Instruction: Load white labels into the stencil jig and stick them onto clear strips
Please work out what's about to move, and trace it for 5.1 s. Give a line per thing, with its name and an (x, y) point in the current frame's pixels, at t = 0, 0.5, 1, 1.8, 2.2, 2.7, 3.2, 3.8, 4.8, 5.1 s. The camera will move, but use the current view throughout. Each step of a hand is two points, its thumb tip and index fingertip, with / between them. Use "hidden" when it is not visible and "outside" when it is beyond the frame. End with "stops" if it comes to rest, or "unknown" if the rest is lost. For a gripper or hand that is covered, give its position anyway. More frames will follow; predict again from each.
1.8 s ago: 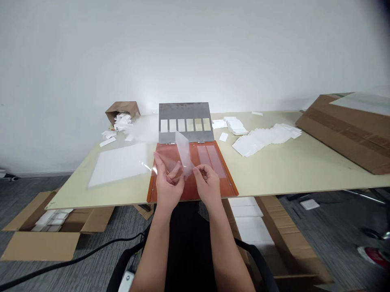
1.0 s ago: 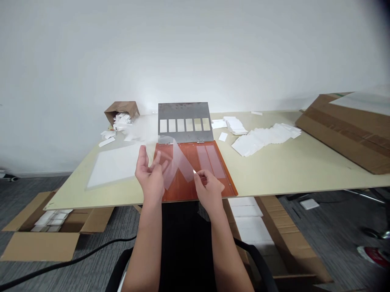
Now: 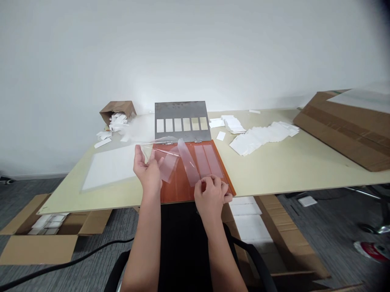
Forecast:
frosted plastic strip: (169, 164) (167, 164) (163, 166) (171, 149) (168, 150) (165, 149) (162, 149) (161, 149) (168, 146) (169, 145)
clear plastic backing sheet: (149, 149) (144, 152) (138, 154) (137, 151) (136, 152) (135, 151) (132, 153) (132, 154) stops
left hand: (157, 153)/(136, 145) (155, 155)/(134, 148) (156, 159)/(131, 148) (158, 168)/(130, 149) (160, 172)/(127, 152) (156, 174)/(124, 157) (155, 174)/(125, 158) (155, 173)/(124, 158) (150, 172)/(118, 157) (150, 173)/(119, 158)
right hand: (202, 183)/(200, 184) (202, 187)/(198, 182) (195, 180)/(194, 175) (166, 181)/(168, 176) (164, 183)/(166, 181) (169, 180)/(166, 179) (168, 179)/(165, 178) (166, 179)/(163, 179) (163, 180)/(162, 180) (167, 180)/(163, 180)

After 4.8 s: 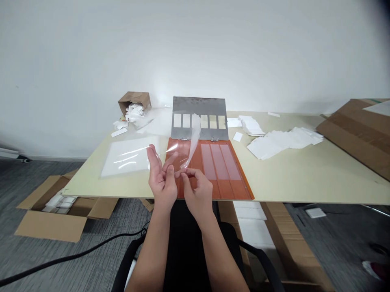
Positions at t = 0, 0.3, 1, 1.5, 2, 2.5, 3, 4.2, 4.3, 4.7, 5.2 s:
frosted plastic strip: (194, 140) (195, 140) (198, 143) (201, 146) (182, 149) (178, 147) (182, 142) (193, 155) (191, 156) (185, 160) (188, 160)
clear plastic backing sheet: (160, 146) (160, 145) (162, 146) (164, 147) (156, 143) (159, 138) (160, 133) (164, 148) (162, 149) (157, 147) (157, 140)
left hand: (175, 165)/(146, 147) (175, 166)/(147, 147) (173, 167)/(147, 146) (176, 168)/(151, 146) (185, 172)/(150, 145) (189, 176)/(151, 147) (188, 177)/(156, 147) (180, 173)/(156, 147) (180, 169)/(154, 148) (170, 153)/(142, 141) (167, 145)/(144, 128)
right hand: (185, 174)/(183, 174) (188, 176)/(183, 175) (185, 177)/(183, 177) (190, 178)/(186, 180) (187, 180)/(189, 177) (191, 180)/(188, 177) (194, 178)/(188, 178) (196, 178)/(194, 180) (196, 178)/(194, 180) (196, 180)/(194, 182) (198, 181)/(196, 184)

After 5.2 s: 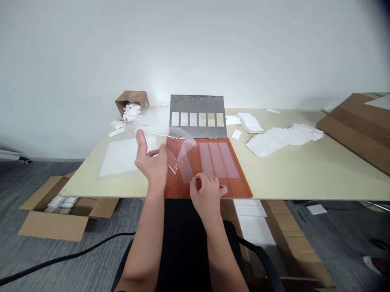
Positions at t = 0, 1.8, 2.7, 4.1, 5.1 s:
frosted plastic strip: (185, 159) (192, 165) (194, 158) stops
clear plastic backing sheet: (153, 140) (146, 136) (153, 121) stops
left hand: (163, 145)/(140, 128) (150, 127)/(127, 109) (162, 133)/(155, 127) (149, 155)/(138, 150) (142, 166)/(140, 160)
right hand: (195, 180)/(194, 183) (198, 183)/(195, 180) (192, 181)/(197, 174) (194, 184)/(197, 176) (171, 192)/(172, 185)

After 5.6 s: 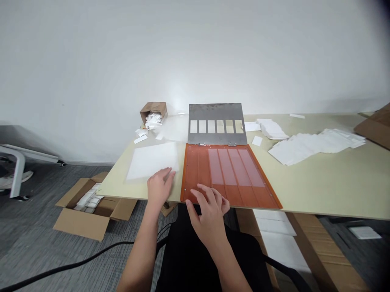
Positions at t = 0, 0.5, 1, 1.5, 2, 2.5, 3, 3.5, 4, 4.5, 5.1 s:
frosted plastic strip: hidden hidden hidden hidden hidden hidden hidden (181, 163) (185, 166) (189, 166) (188, 164)
clear plastic backing sheet: (153, 161) (155, 161) (155, 164) (153, 167) (153, 173) (152, 171) (152, 168) (158, 161) (162, 160) (165, 158) (166, 155)
left hand: (173, 173)/(173, 169) (162, 174)/(169, 172) (170, 178)/(171, 175) (179, 182)/(174, 182) (181, 183)/(176, 183) (183, 183)/(178, 183) (185, 183)/(181, 182) (176, 177)/(177, 175) (185, 190)/(180, 168) (184, 185)/(179, 166) (187, 185)/(175, 163)
right hand: (191, 199)/(191, 192) (170, 185)/(171, 173) (178, 187)/(177, 179) (181, 189)/(179, 186) (182, 189)/(180, 188) (187, 188)/(181, 189) (183, 190)/(182, 188) (187, 185)/(186, 189) (192, 182)/(191, 188) (197, 181)/(196, 186) (197, 181)/(195, 186)

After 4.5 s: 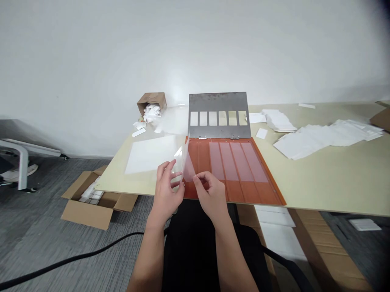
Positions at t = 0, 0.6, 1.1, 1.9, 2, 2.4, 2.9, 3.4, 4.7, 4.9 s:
frosted plastic strip: (188, 161) (187, 159) (187, 159) (193, 159) (196, 159) (200, 166) (204, 166) (204, 163) stops
clear plastic backing sheet: (162, 153) (163, 149) (163, 150) (164, 152) (162, 153) (160, 156) (156, 160) (155, 160) (152, 162) (152, 161)
left hand: (183, 181)/(177, 161) (186, 181)/(173, 158) (181, 180)/(170, 158) (182, 173)/(166, 158) (183, 172)/(167, 158) (189, 170)/(172, 155) (182, 169)/(166, 158) (178, 170)/(166, 159) (171, 172)/(165, 158) (171, 173)/(165, 159)
right hand: (196, 177)/(194, 182) (196, 177)/(194, 182) (196, 177)/(194, 182) (203, 177)/(202, 181) (206, 178)/(205, 181) (211, 184)/(211, 184) (200, 182)/(201, 179) (199, 180)/(204, 169) (198, 181)/(202, 174) (197, 181)/(201, 174)

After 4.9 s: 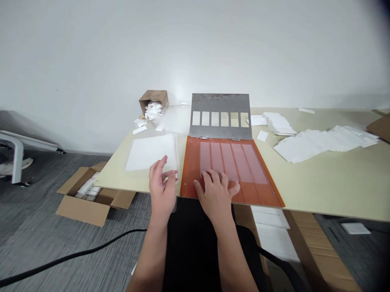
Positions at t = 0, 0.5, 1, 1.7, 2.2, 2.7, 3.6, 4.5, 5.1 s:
frosted plastic strip: hidden (177, 157) (179, 158) (186, 167) (185, 164) (186, 163) (193, 162) (193, 160) (191, 157)
clear plastic backing sheet: (154, 159) (156, 159) (156, 160) (158, 160) (159, 158) (159, 158) (157, 155) (152, 154) (150, 150)
left hand: (173, 171)/(168, 157) (178, 173)/(172, 159) (183, 177)/(181, 165) (188, 187)/(176, 159) (182, 184)/(170, 158) (186, 182)/(166, 157) (178, 160)/(160, 150) (149, 158)/(130, 150) (159, 162)/(148, 152)
right hand: (198, 180)/(202, 173) (183, 181)/(183, 179) (186, 182)/(185, 180) (194, 176)/(193, 180) (193, 176)/(192, 180) (194, 176)/(193, 180) (201, 180)/(200, 183) (187, 178)/(191, 173) (187, 176)/(191, 169)

